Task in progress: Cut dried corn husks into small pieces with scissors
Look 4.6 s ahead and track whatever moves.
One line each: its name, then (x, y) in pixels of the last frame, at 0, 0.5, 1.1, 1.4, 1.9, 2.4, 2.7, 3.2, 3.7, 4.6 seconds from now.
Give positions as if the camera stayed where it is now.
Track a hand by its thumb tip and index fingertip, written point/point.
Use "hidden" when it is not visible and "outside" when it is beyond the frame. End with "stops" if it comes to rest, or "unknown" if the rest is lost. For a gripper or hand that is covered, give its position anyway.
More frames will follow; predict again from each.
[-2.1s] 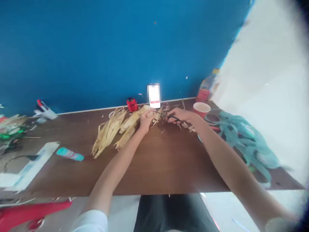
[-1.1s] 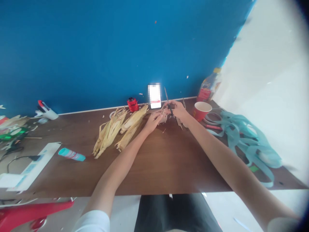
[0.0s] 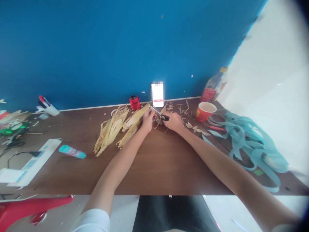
black-handled scissors: (161, 115) (162, 116) (163, 115) (164, 116) (164, 116) (163, 117) (163, 117) (167, 112) stops
small dried corn husk piece: (154, 112) (154, 113) (155, 113) (156, 113) (156, 113) (155, 113) (155, 114) (160, 112) (162, 112) (163, 112)
left hand: (156, 109)/(154, 113) (156, 109)/(154, 112) (157, 109)/(156, 111) (157, 110)/(156, 112) (157, 111)/(155, 114) (155, 112)/(153, 114) (155, 112)/(153, 115) (159, 110)/(159, 110) (162, 115)/(161, 111) (165, 115)/(165, 116)
right hand: (164, 120)/(161, 117) (164, 120)/(161, 118) (165, 120)/(161, 117) (165, 119)/(161, 116) (166, 119)/(162, 117) (165, 121)/(161, 119) (165, 121)/(161, 119) (163, 116)/(161, 111) (162, 116)/(163, 110) (163, 118)/(163, 106)

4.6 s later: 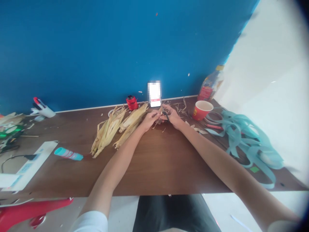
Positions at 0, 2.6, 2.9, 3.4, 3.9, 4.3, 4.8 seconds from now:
left hand: (162, 114)/(162, 115) (169, 113)/(174, 116) (159, 113)/(160, 112) (159, 114)/(160, 114) (158, 115)/(158, 113) (158, 114)/(159, 114) (158, 114)/(157, 110)

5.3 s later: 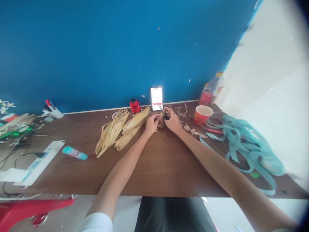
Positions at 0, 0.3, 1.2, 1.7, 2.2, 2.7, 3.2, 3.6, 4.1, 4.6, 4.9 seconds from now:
black-handled scissors: (164, 114) (165, 114) (165, 114) (161, 118) (159, 118) (161, 117) (163, 115) (165, 116) (165, 115) (160, 118) (159, 119)
small dried corn husk piece: (161, 115) (162, 115) (161, 115) (154, 115) (152, 115) (154, 115) (160, 116) (161, 115) (160, 115) (150, 114) (150, 114)
left hand: (160, 119)/(162, 116) (159, 119)/(160, 115) (158, 117)/(159, 117) (153, 113)/(153, 114) (154, 114)/(153, 114) (152, 113)/(153, 116) (159, 116)/(158, 118) (161, 117)/(161, 118) (159, 115)/(158, 117) (151, 112)/(150, 114) (151, 112)/(150, 113)
right hand: (163, 119)/(164, 109) (165, 119)/(165, 110) (163, 119)/(163, 110) (162, 121)/(159, 118) (162, 123)/(158, 119) (163, 120)/(160, 117) (160, 120)/(160, 113) (161, 120)/(162, 111) (162, 120)/(161, 113) (163, 123)/(159, 119) (163, 123)/(159, 120)

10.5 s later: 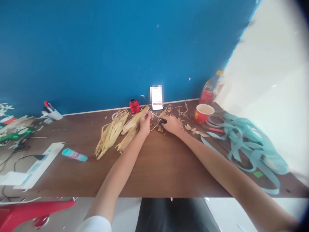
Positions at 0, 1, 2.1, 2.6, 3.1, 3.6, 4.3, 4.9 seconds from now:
black-handled scissors: (160, 119) (164, 115) (164, 114) (161, 116) (165, 114) (165, 115) (168, 113) (168, 114)
small dried corn husk piece: (151, 113) (158, 117) (161, 115) (158, 115) (161, 115) stops
left hand: (152, 112)/(151, 114) (157, 114)/(155, 116) (161, 116)/(163, 119) stops
right hand: (163, 123)/(159, 120) (164, 119)/(161, 114) (163, 119)/(162, 111) (164, 123)/(159, 111) (162, 119)/(164, 110) stops

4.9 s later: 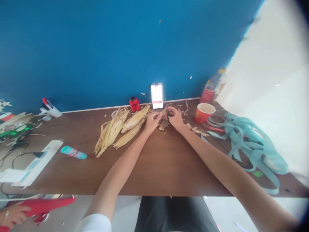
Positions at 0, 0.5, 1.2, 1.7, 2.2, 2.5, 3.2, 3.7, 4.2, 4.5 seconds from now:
black-handled scissors: (168, 112) (166, 113) (161, 117) (161, 117) (162, 116) (165, 114) (167, 113) (167, 113) (164, 114) (163, 115)
small dried corn husk piece: (164, 112) (160, 114) (154, 114) (154, 114) (155, 114) (161, 114) (163, 113) (163, 113) (158, 114) (158, 114)
left hand: (161, 115)/(162, 116) (159, 113)/(158, 114) (154, 110)/(154, 114) (154, 110)/(155, 114) (155, 111)/(155, 114) (158, 112)/(158, 113) (161, 115)/(161, 115) (162, 114)/(163, 114) (157, 111)/(157, 116) (157, 111)/(157, 115)
right hand: (163, 116)/(165, 110) (163, 118)/(162, 112) (163, 121)/(159, 118) (164, 120)/(160, 119) (164, 119)/(160, 116) (162, 118)/(161, 112) (162, 116)/(164, 108) (162, 117)/(164, 108) (163, 119)/(161, 113) (163, 119)/(160, 116)

